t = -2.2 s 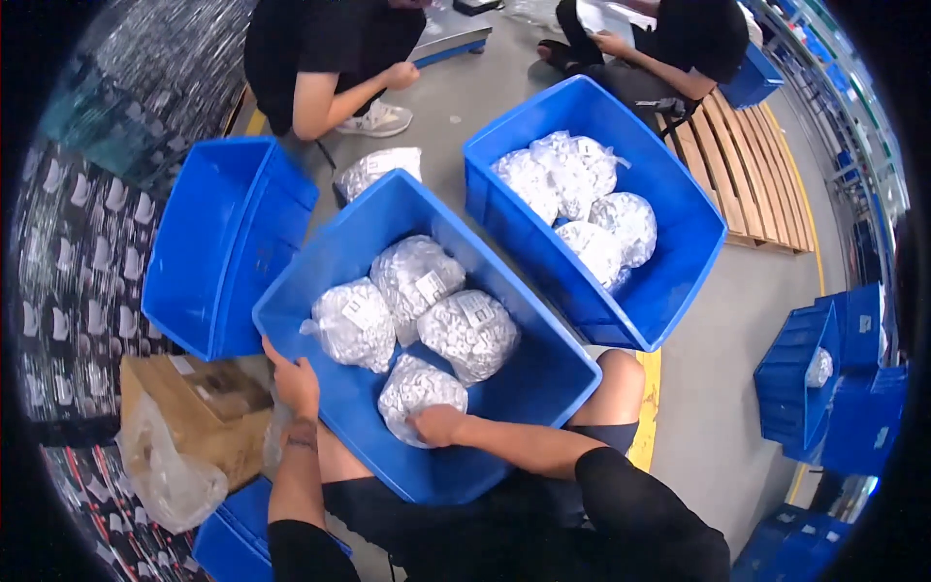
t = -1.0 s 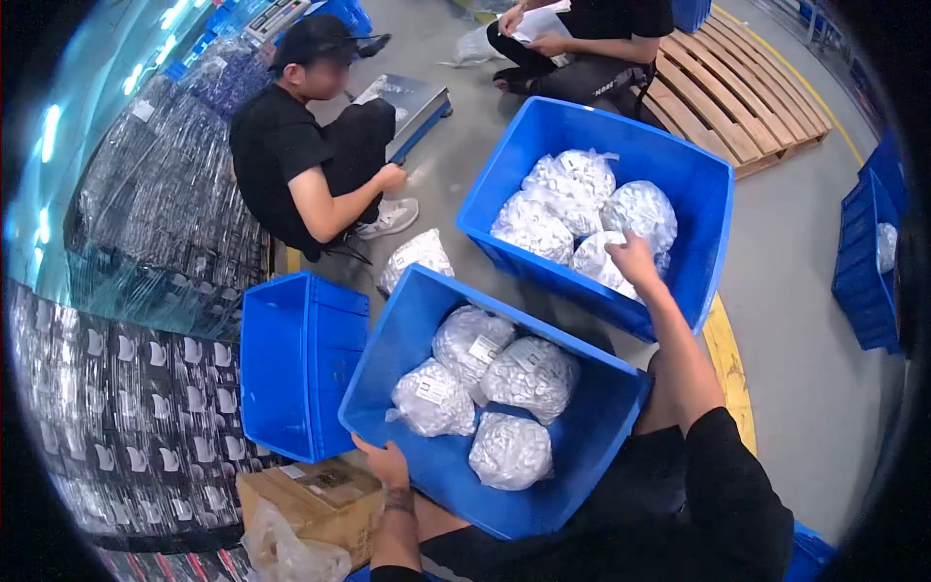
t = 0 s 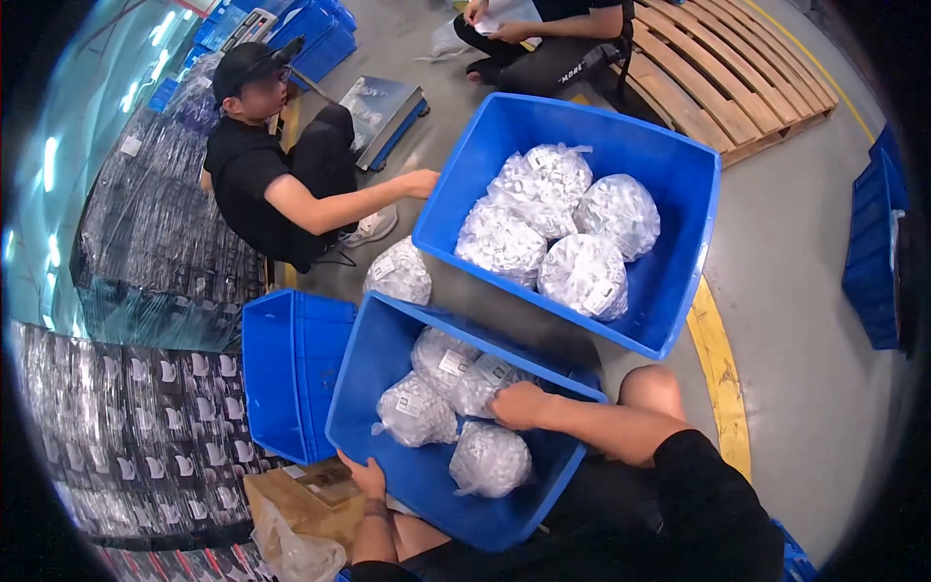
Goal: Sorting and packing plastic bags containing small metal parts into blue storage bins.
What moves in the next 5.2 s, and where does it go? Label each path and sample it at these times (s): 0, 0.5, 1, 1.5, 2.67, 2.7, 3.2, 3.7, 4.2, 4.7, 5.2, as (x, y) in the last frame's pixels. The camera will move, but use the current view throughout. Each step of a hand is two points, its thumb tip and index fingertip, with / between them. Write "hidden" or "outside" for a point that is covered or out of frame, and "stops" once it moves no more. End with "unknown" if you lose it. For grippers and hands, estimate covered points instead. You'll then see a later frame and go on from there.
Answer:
dull blue plastic storage bin: (458, 419) (461, 432) (443, 412) (435, 412) (424, 407) (427, 407) (444, 407) (442, 404) (438, 405) stops
left hand: (371, 459)/(336, 447) (387, 492)/(352, 484) (386, 481)/(355, 483) (383, 475)/(352, 481) (345, 417)/(333, 423) (347, 416)/(335, 422) (350, 424)/(337, 428) stops
right hand: (503, 418)/(504, 408) (493, 371)/(488, 354) (454, 327)/(457, 312) (490, 321)/(488, 302) (518, 310)/(513, 260) (520, 309)/(516, 258) (515, 321)/(515, 268) stops

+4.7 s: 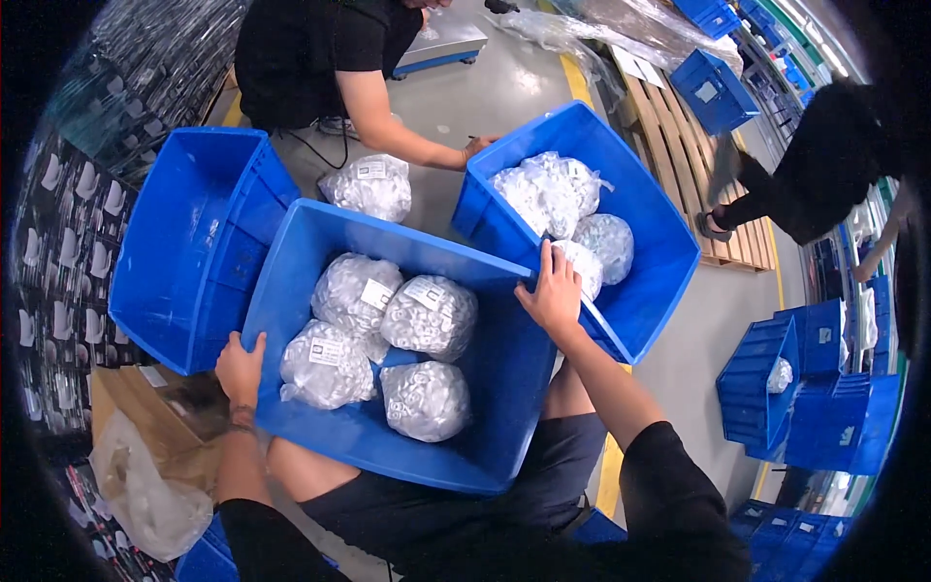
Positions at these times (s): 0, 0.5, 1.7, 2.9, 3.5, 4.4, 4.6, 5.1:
dull blue plastic storage bin: (400, 346) (399, 347) (394, 352) (390, 363) (411, 370) (396, 349) (396, 347) (411, 353)
left hand: (261, 336)/(235, 336) (259, 337)/(235, 339) (264, 330)/(239, 333) (217, 343)/(195, 317) (234, 352)/(223, 330) (268, 414)/(261, 398) (268, 421)/(261, 400) (251, 425)/(250, 403)
right hand: (526, 287)/(552, 241) (523, 289)/(552, 242) (540, 283)/(563, 251) (518, 456)/(518, 414) (523, 422)/(524, 411) (592, 395)/(592, 405) (583, 397)/(582, 408) (609, 412)/(611, 419)

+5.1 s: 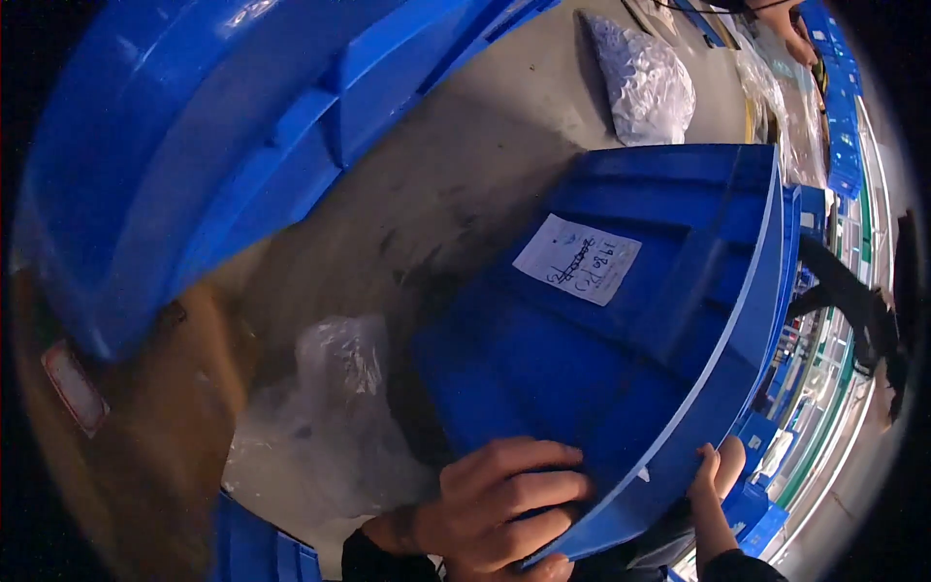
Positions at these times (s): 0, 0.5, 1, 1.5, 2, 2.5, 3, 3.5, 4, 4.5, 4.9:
dull blue plastic storage bin: (618, 342) (617, 347) (606, 353) (640, 363) (657, 386) (682, 393) (615, 385) (590, 380) (597, 366) (624, 363) (609, 358)
small clear bag of metal parts: (621, 426) (621, 426) (621, 426) (621, 426) (621, 426) (621, 426) (621, 426) (642, 430) (599, 426) (622, 420) (622, 416)
left hand: (576, 563)/(582, 514) (606, 570)/(586, 514) (596, 568)/(560, 522) (554, 551)/(509, 498) (493, 498)/(450, 426) (650, 280)/(608, 240) (623, 279)/(573, 255) (627, 259)/(576, 225) (607, 250)/(562, 224) (643, 200)/(624, 164) (612, 188)/(606, 141)
right hand: (705, 450)/(701, 455) (704, 453)/(697, 454) (702, 455)/(696, 456) (685, 452)/(683, 447) (675, 449)/(679, 439) (755, 284)/(746, 272) (703, 387)/(724, 360) (637, 469)/(628, 463) (590, 467)/(583, 464) (617, 456)/(609, 448) (615, 464)/(607, 456)

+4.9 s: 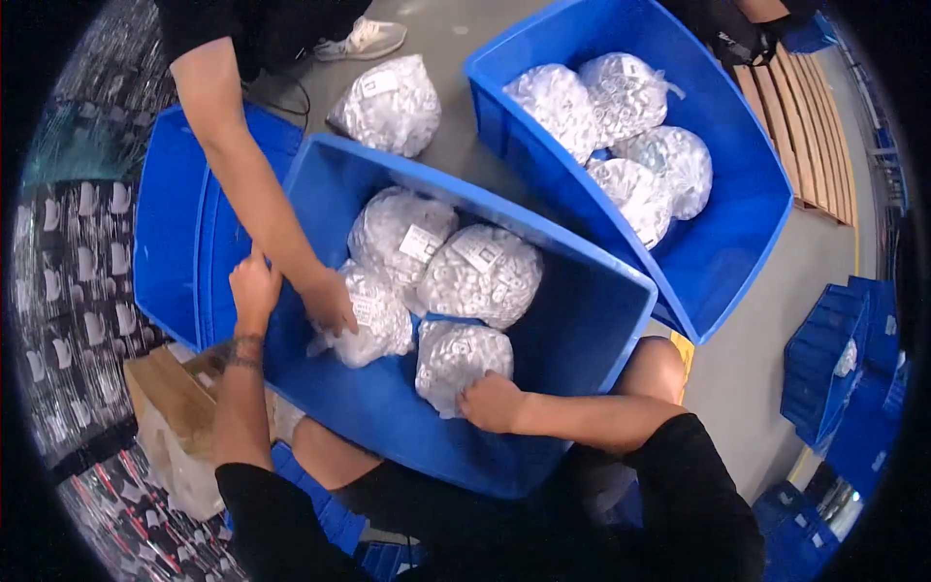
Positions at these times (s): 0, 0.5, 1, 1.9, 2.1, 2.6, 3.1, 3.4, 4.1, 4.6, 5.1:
right hand: (471, 414)/(473, 407) (470, 410)/(475, 405) (472, 410)/(473, 402) (471, 408)/(475, 404) (474, 408)/(475, 402) (471, 412)/(472, 404) (468, 414)/(470, 409) (466, 414)/(470, 411) (471, 444)/(471, 444) (478, 426)/(481, 425) (461, 393)/(462, 380)

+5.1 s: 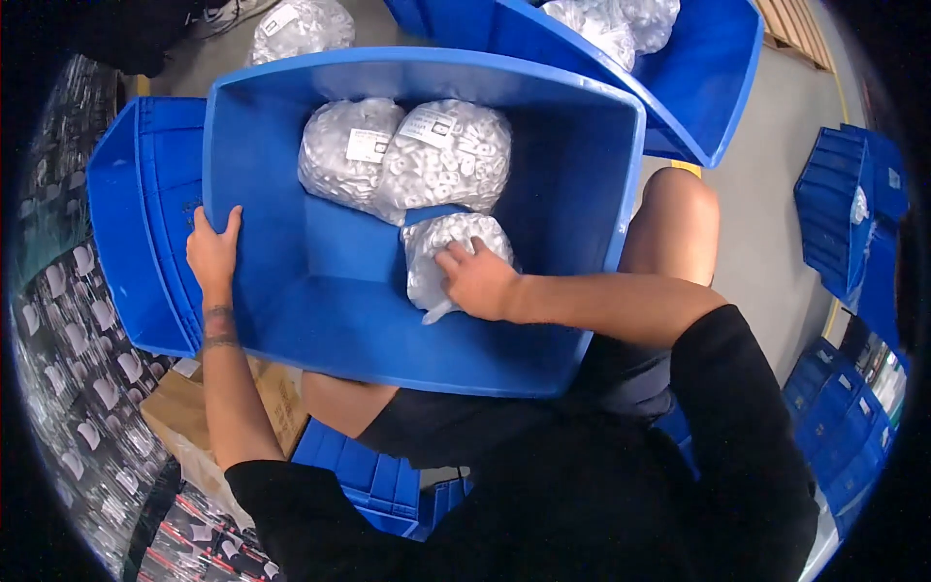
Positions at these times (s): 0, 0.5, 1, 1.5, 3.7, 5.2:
dull blue plastic storage bin: (419, 221) (412, 225) (411, 227) (413, 223) (413, 210) (397, 204)
small clear bag of metal parts: (455, 259) (454, 240) (457, 238) (459, 238) (448, 256) (443, 260)
right hand: (463, 292)/(460, 277) (465, 190)/(476, 191) (467, 186)/(473, 183) (469, 186)/(475, 183) (467, 268)/(473, 255) (297, 30)/(304, 18)

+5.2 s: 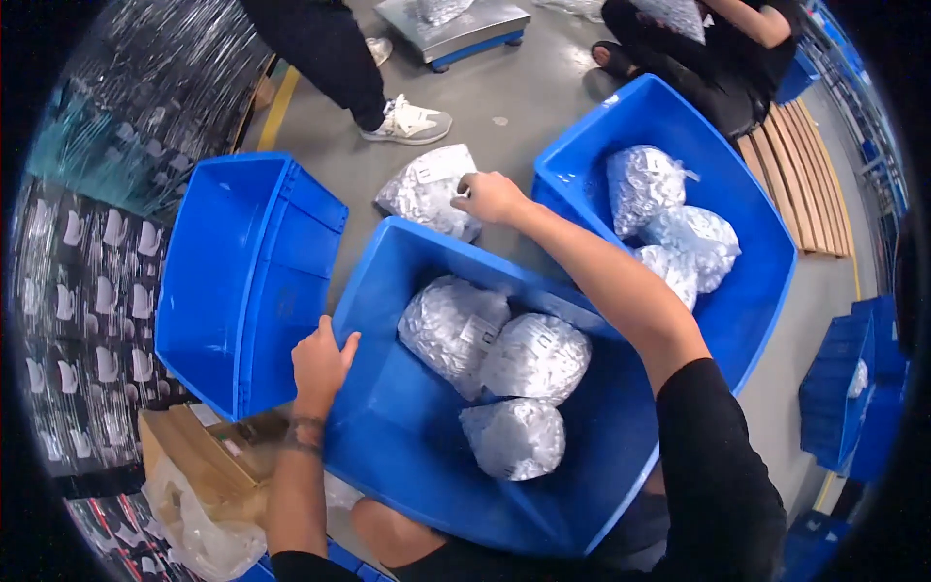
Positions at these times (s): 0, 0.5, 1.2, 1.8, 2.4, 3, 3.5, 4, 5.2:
dull blue plastic storage bin: (487, 390) (464, 393) (495, 388) (497, 420) stops
labeled clear bag of metal parts: (431, 194) (424, 197) (451, 166) (710, 344) (719, 446) (745, 464) (741, 446) (734, 423) (652, 390)
left hand: (354, 336)/(325, 327) (354, 343)/(326, 333) (352, 335)/(323, 322) (387, 328)/(369, 311) (607, 491)/(624, 423) (663, 524)/(649, 424) (667, 504)/(658, 418) (665, 468)/(650, 398) (610, 386)/(628, 365)
right hand: (457, 206)/(462, 194) (454, 218)/(451, 205) (448, 91)/(450, 86) unknown

